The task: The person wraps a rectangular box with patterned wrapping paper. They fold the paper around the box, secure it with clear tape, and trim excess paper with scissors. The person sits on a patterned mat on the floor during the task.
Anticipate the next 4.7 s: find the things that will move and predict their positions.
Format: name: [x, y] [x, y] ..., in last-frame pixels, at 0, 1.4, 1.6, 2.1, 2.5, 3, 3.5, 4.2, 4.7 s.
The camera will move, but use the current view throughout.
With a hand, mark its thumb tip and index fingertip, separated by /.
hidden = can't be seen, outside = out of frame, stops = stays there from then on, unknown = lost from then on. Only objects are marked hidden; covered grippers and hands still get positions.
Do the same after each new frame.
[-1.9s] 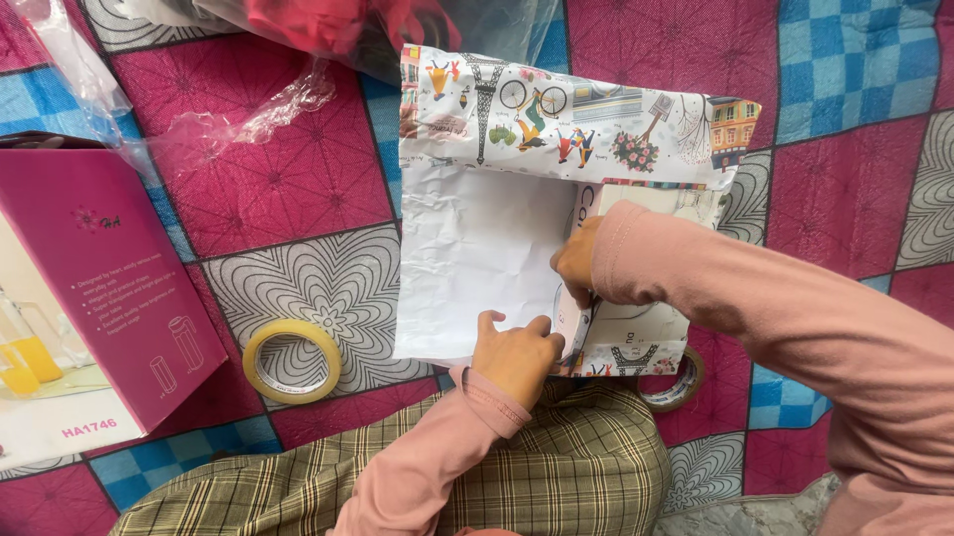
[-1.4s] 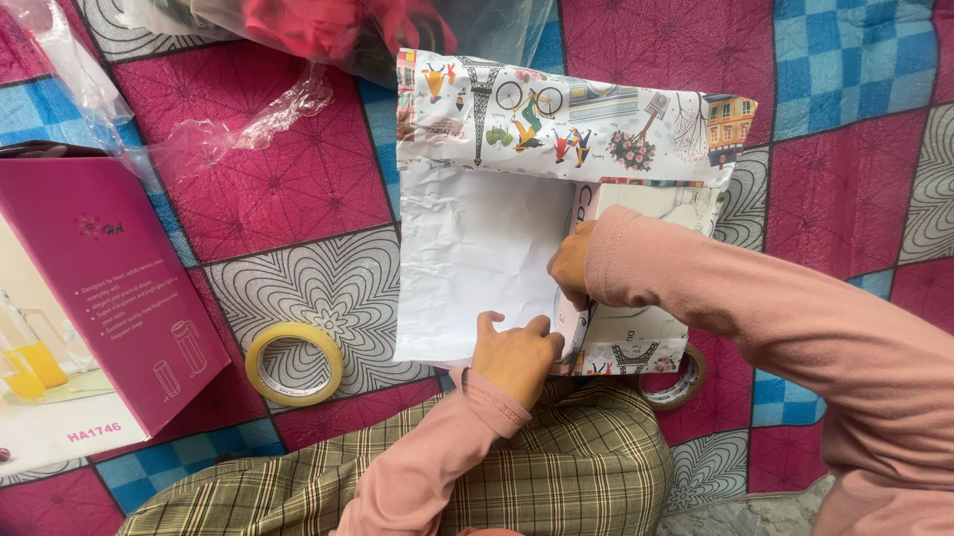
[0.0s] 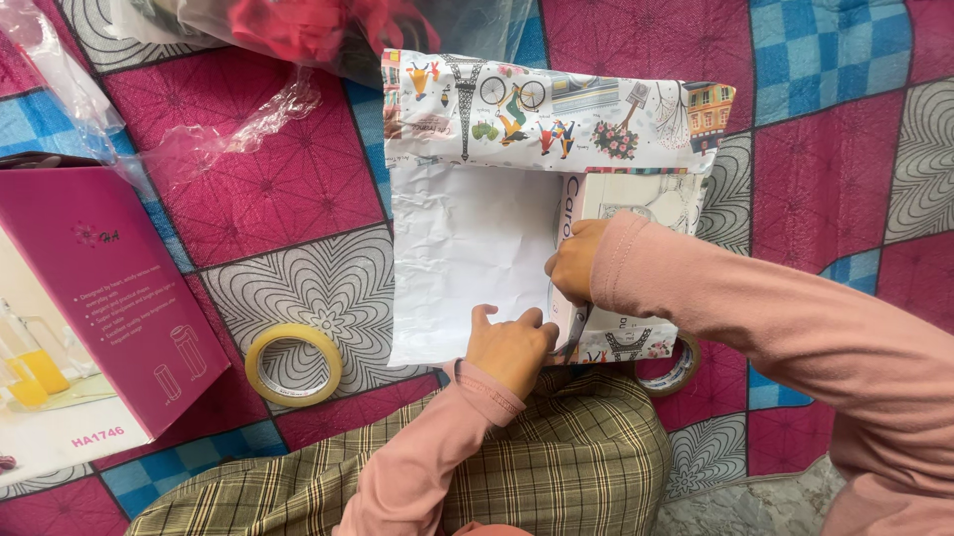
patterned wrapping paper: [511, 201] [540, 179] [522, 169] [527, 160] [526, 158] stops
black-handled scissors: [578, 319] [727, 309] [653, 293] [634, 263] [629, 247] [624, 234] [630, 217] [629, 206] [631, 198]
left hand: [540, 348]/[544, 348] [562, 180]/[536, 167] [579, 141]/[559, 128] [579, 136]/[566, 132] stops
right hand: [594, 298]/[586, 296] [721, 309]/[701, 281] [661, 285]/[619, 265] [631, 270]/[599, 251] [614, 255]/[599, 235] [608, 245]/[599, 222] [607, 229]/[602, 204] [607, 214]/[602, 190] [611, 208]/[607, 181]

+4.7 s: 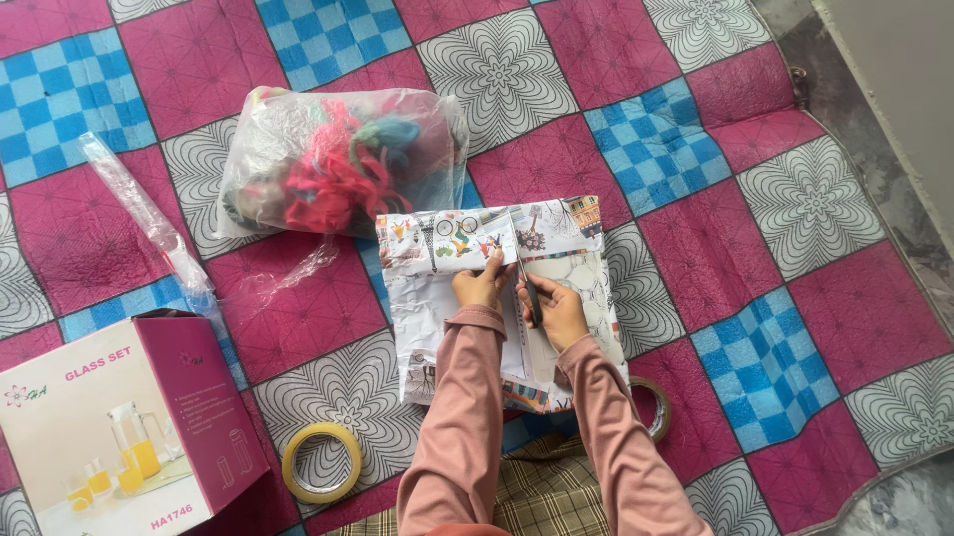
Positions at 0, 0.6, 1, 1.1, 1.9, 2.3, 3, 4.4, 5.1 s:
Carolina glassware box: [571, 301] [571, 301] [571, 301] [571, 301] [571, 301] [571, 301] [524, 291] [507, 327] [514, 321]
patterned wrapping paper: [465, 271] [466, 270] [465, 269] [465, 270] [451, 295] [474, 303] [483, 231] [457, 244] [457, 244]
black-handled scissors: [526, 284] [527, 278] [526, 277] [526, 278] [656, 311] [652, 322] [634, 348] stops
left hand: [498, 253]/[493, 251] [499, 252]/[494, 251] [499, 251]/[495, 251] [499, 252]/[495, 251] [500, 242]/[475, 216] [402, 352]/[377, 342] [400, 344]/[378, 324] [414, 314]/[389, 289] [404, 305]/[386, 288]
right hand: [525, 295]/[522, 278] [522, 292]/[521, 275] [520, 289]/[519, 273] [521, 290]/[520, 274] [641, 328]/[658, 302] [636, 328]/[643, 310] [510, 361]/[521, 335] [577, 229]/[574, 209] [661, 374]/[679, 353]

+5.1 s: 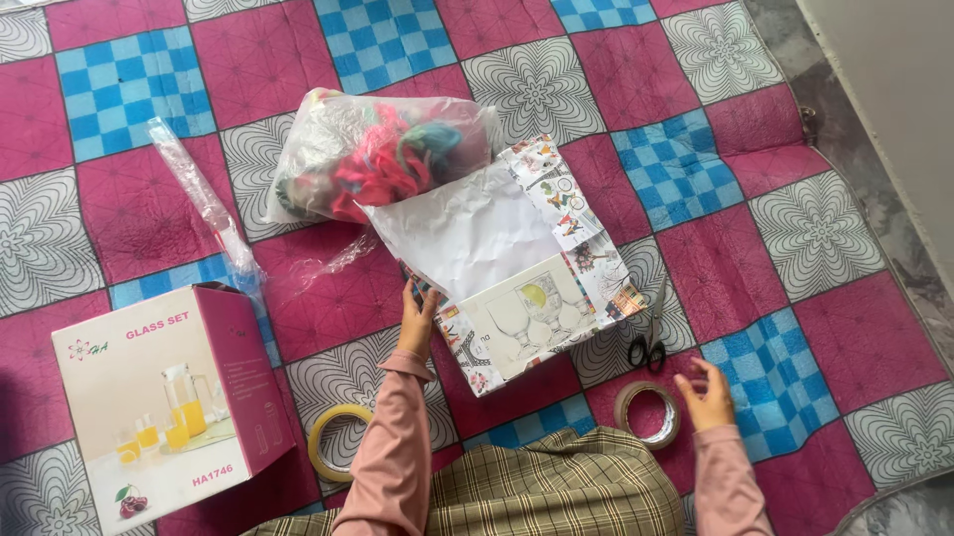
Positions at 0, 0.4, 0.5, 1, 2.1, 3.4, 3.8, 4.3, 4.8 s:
Carolina glassware box: [534, 317] [534, 319] [536, 319] [520, 330] [529, 327] [528, 337] [526, 348] [587, 337] [638, 375]
patterned wrapping paper: [484, 238] [482, 241] [485, 242] [469, 248] [480, 246] [505, 236] [497, 260] [505, 272] [542, 319]
black-handled scissors: [650, 338] [650, 338] [650, 338] [650, 338] [650, 338] [650, 338] [650, 338] [650, 338] [691, 355]
left hand: [433, 292]/[413, 278] [415, 296]/[423, 289] [413, 293]/[425, 284] [449, 299]/[415, 276] [453, 312]/[420, 297] [463, 353]/[439, 308] [457, 326]/[430, 307] [516, 348]/[506, 349] [555, 438]/[549, 377]
right hand: [675, 372]/[694, 353] [645, 359]/[682, 336] [639, 357]/[678, 333] [552, 238]/[591, 173] [594, 228]/[601, 220] [603, 307]/[609, 279] [595, 293]/[615, 282] [661, 383]/[691, 357] [685, 334]/[701, 329]

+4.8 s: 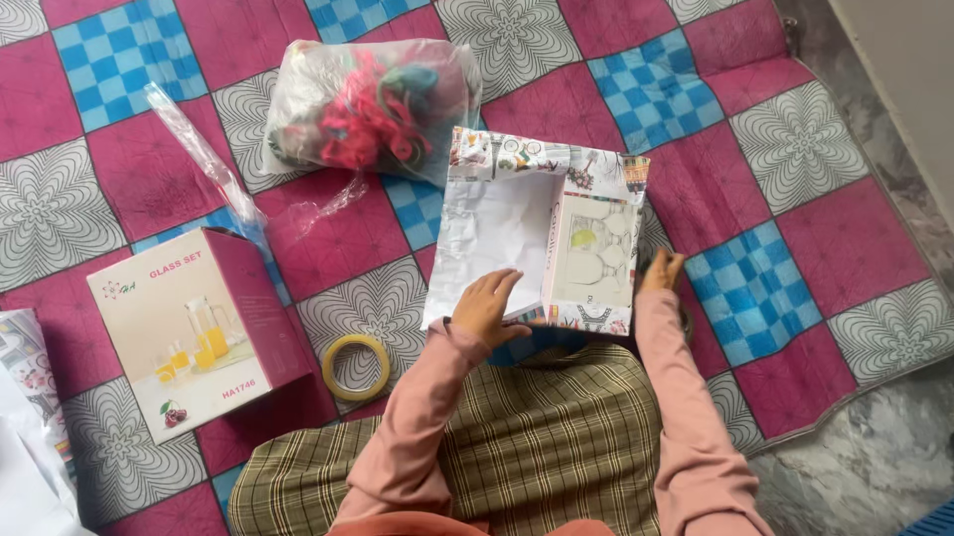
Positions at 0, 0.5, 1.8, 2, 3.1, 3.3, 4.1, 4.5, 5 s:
Carolina glassware box: [593, 250] [546, 245] [527, 236] [527, 236] [527, 236] [527, 236] [527, 236] [527, 236] [540, 250]
patterned wrapping paper: [511, 223] [486, 221] [483, 209] [483, 208] [493, 206] [494, 207] [487, 206] [488, 208] [477, 223]
black-handled scissors: [651, 268] [668, 274] [535, 310] [526, 310] [523, 305] [520, 305] [518, 305] [516, 306] [671, 259]
left hand: [526, 332]/[519, 277] [509, 312]/[520, 300] [536, 299]/[536, 295] [536, 305]/[534, 297] [529, 285]/[531, 290] [527, 284]/[529, 289] [525, 285]/[526, 291] [521, 288]/[526, 293] [514, 327]/[502, 301]
right hand: [647, 254]/[661, 249] [686, 298]/[674, 269] [559, 317]/[561, 313] [555, 318]/[556, 316] [552, 321]/[558, 319] [551, 320]/[556, 317] [542, 317]/[551, 315] [545, 318]/[550, 314] [678, 281]/[675, 249]

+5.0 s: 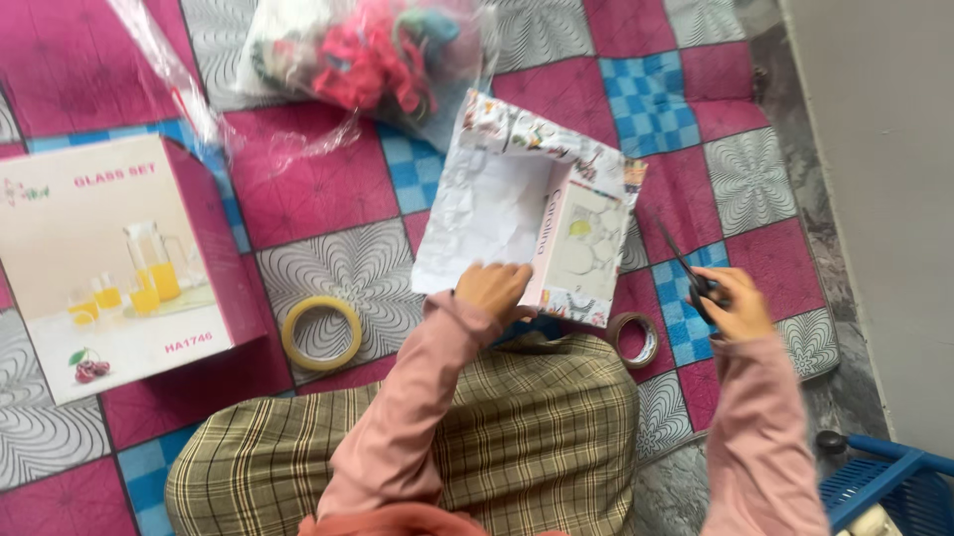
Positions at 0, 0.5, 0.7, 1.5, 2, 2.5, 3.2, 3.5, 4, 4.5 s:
Carolina glassware box: [584, 244] [579, 242] [577, 246] [448, 275] [448, 295] stops
patterned wrapping paper: [507, 201] [498, 210] [493, 212] [449, 179] [446, 189] [466, 203] [479, 197] [476, 196] [478, 182] [472, 174]
black-handled scissors: [690, 274] [660, 153] [648, 150] [569, 280] [642, 273] [629, 261] [610, 266] [614, 269] [613, 271] [606, 264]
left hand: [529, 317]/[518, 288] [544, 315]/[534, 312] [543, 321]/[532, 299] [368, 218]/[330, 197] [564, 229]/[531, 210] [602, 217]/[590, 212] [609, 212]/[599, 206] [604, 212]/[593, 205] [603, 205]/[595, 203] [602, 202]/[592, 198]
right hand: [691, 296]/[692, 264] [640, 159]/[655, 138] [632, 157]/[643, 143] [570, 295]/[566, 281] [638, 290]/[654, 286] [621, 273]/[655, 270] [606, 274]/[633, 271] [608, 284]/[641, 274] [614, 282]/[645, 273] [611, 268]/[634, 270]

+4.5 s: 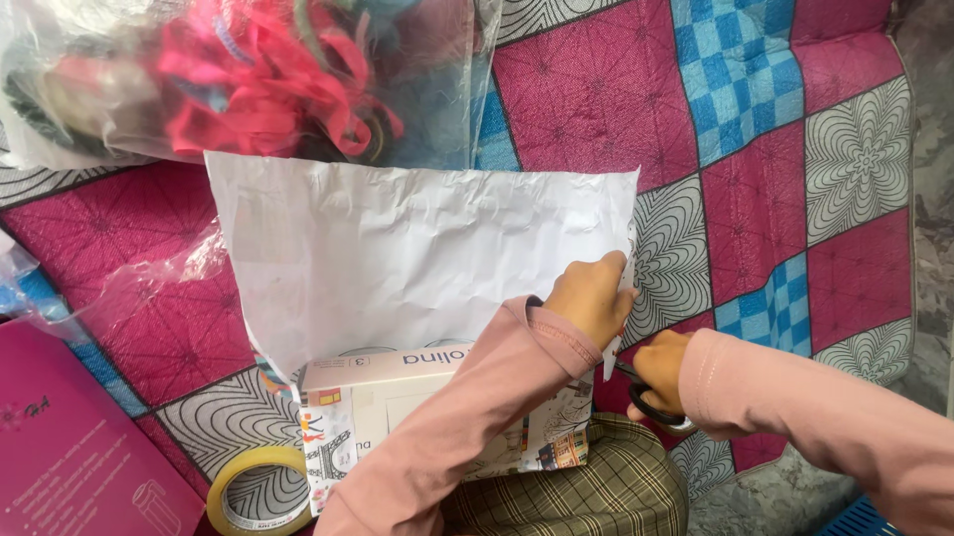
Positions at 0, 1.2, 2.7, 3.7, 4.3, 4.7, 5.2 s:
patterned wrapping paper: [428, 261] [407, 273] [400, 275] [404, 241] [404, 241] [445, 234] [434, 228]
black-handled scissors: [638, 386] [621, 415] [607, 401] [690, 391] hidden hidden hidden
left hand: [635, 291]/[618, 281] [630, 296]/[616, 286] [620, 300]/[605, 290] [520, 284]/[516, 256] [295, 286]/[234, 241] [259, 277]/[264, 240] [216, 284]/[233, 265]
right hand: [647, 399]/[680, 398] [617, 423]/[618, 381] [597, 406]/[593, 387] [708, 417]/[682, 383] [565, 307]/[630, 265] [582, 283]/[605, 256] [594, 274]/[596, 260]

